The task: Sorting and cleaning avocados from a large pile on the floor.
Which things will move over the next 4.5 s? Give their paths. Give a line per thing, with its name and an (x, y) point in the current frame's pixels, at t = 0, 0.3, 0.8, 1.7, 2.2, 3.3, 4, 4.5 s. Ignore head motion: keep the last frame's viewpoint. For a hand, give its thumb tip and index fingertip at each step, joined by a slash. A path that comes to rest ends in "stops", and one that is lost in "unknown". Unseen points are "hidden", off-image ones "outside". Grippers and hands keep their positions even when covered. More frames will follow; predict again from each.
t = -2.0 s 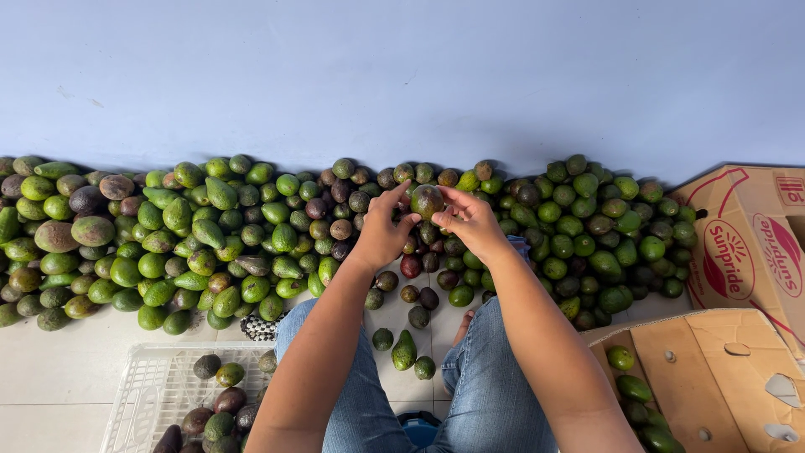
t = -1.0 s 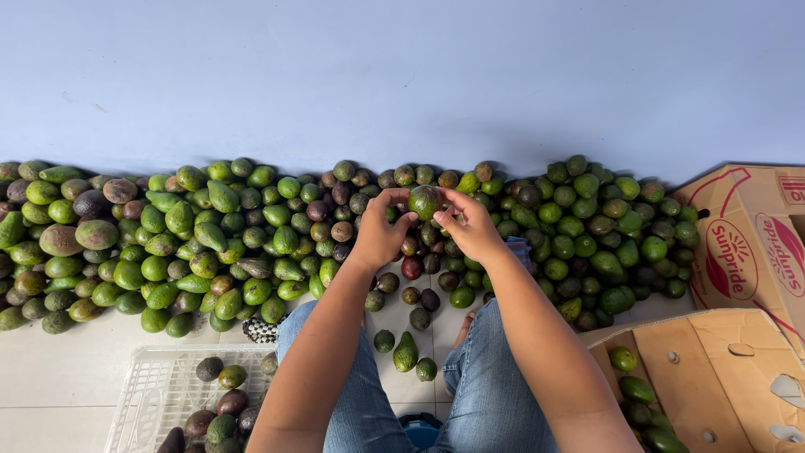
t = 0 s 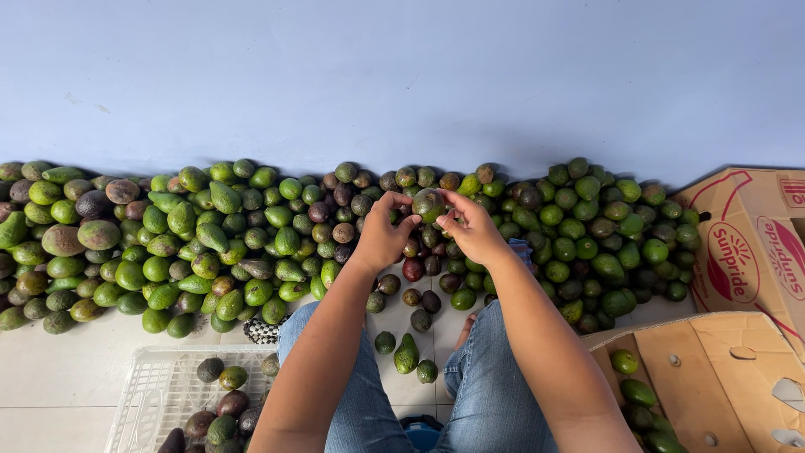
left hand: (418, 215)/(410, 201) (424, 221)/(414, 193) (422, 219)/(414, 197) (421, 218)/(414, 195) (420, 216)/(407, 200) (427, 231)/(417, 185) (434, 228)/(411, 193) (421, 222)/(410, 199)

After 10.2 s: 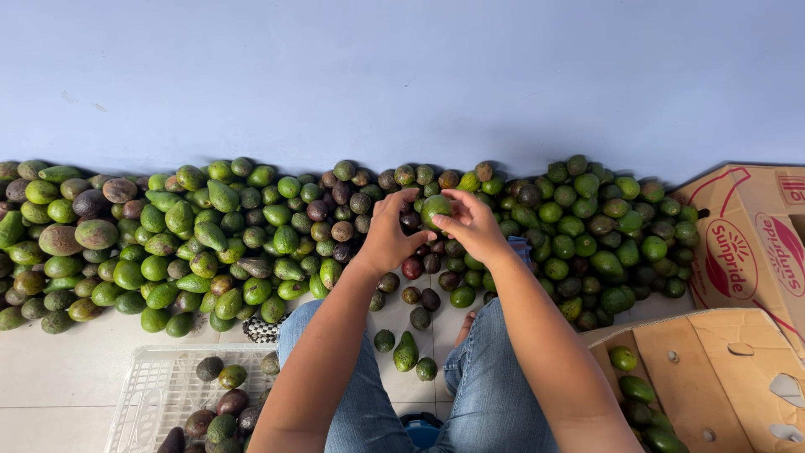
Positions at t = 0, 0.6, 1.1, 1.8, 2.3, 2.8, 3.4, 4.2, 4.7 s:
green avocado with brown patch: (436, 211) (581, 294) outside (614, 407) hidden hidden hidden hidden hidden
dark round avocado: (360, 203) (360, 203) (360, 203) (360, 203) (360, 203) (360, 203) (388, 166) (421, 115) (435, 133)
left hand: (433, 238)/(416, 193) (420, 225)/(410, 190) (417, 239)/(414, 200) (415, 247)/(409, 209) (407, 260)/(407, 232) (366, 241)/(352, 229) (373, 211)/(354, 192) (396, 168)/(380, 142) (419, 190)/(395, 159)
right hand: (433, 218)/(441, 191) (574, 296)/(591, 280) outside (602, 402)/(615, 399) (492, 190)/(489, 179) (479, 194)/(480, 187) (466, 197)/(464, 180) (471, 201)/(469, 190) (486, 193)/(489, 188)

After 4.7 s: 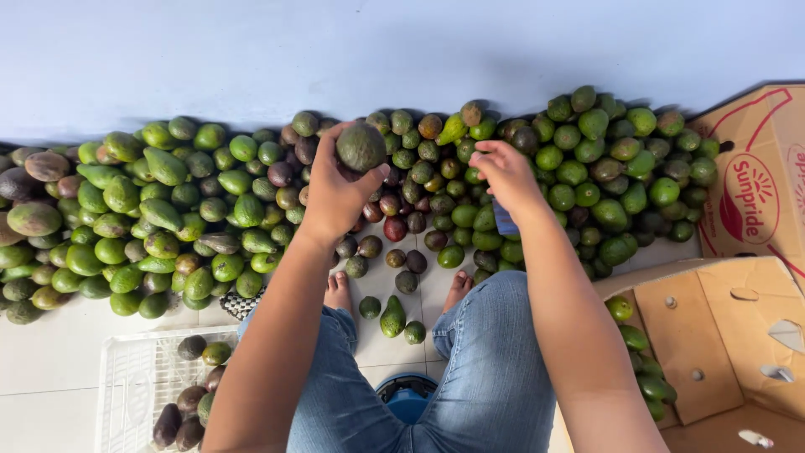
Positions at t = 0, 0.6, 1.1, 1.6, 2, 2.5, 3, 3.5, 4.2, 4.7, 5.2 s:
dark round avocado: (360, 147) (327, 158) (339, 140) (346, 138) (346, 147) (365, 166) (370, 176) (382, 183) (368, 180) (394, 192) (380, 184)
blue striped cloth: (504, 219) (510, 215) (513, 216) (516, 217) (493, 181) (427, 133) (416, 155) (421, 157) (413, 160) (422, 158) (415, 161)
left hand: (385, 168)/(353, 126) (356, 170)/(317, 134) (369, 163)/(329, 123) (373, 157)/(339, 118) (363, 157)/(344, 129) (384, 182)/(366, 128) (396, 188)/(361, 152) (396, 200)/(368, 156) (393, 188)/(348, 147) (409, 210)/(383, 165) (404, 195)/(361, 153)
right hand: (473, 156)/(477, 147) (519, 202)/(532, 196) (504, 216)/(521, 207) (504, 214)/(515, 211) (495, 178)/(491, 164) (415, 149)/(419, 152) (416, 182)/(411, 168) (426, 178)/(416, 167) (414, 183)/(404, 171) (431, 175)/(418, 163) (420, 184)/(412, 167)

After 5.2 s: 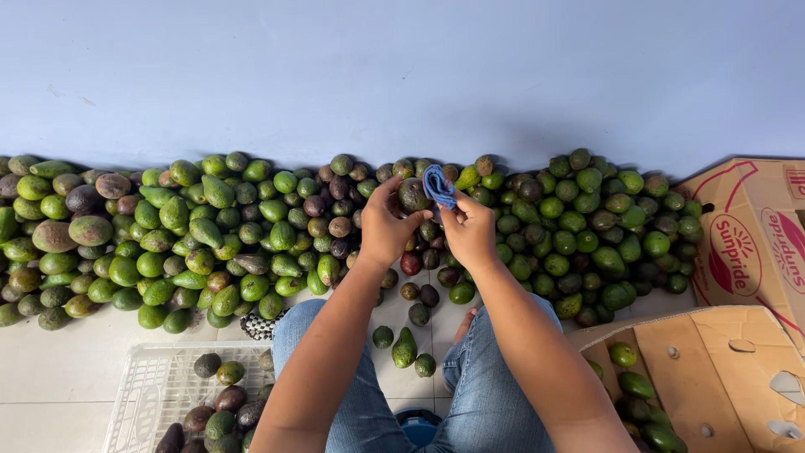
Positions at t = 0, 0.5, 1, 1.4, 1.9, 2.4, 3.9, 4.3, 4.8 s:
left hand: (430, 210)/(396, 176) (434, 221)/(410, 190) (429, 213)/(400, 180) (422, 208)/(395, 177) (430, 220)/(410, 179) (422, 208)/(385, 174) (433, 217)/(408, 179) (432, 216)/(399, 177) (428, 221)/(405, 182)

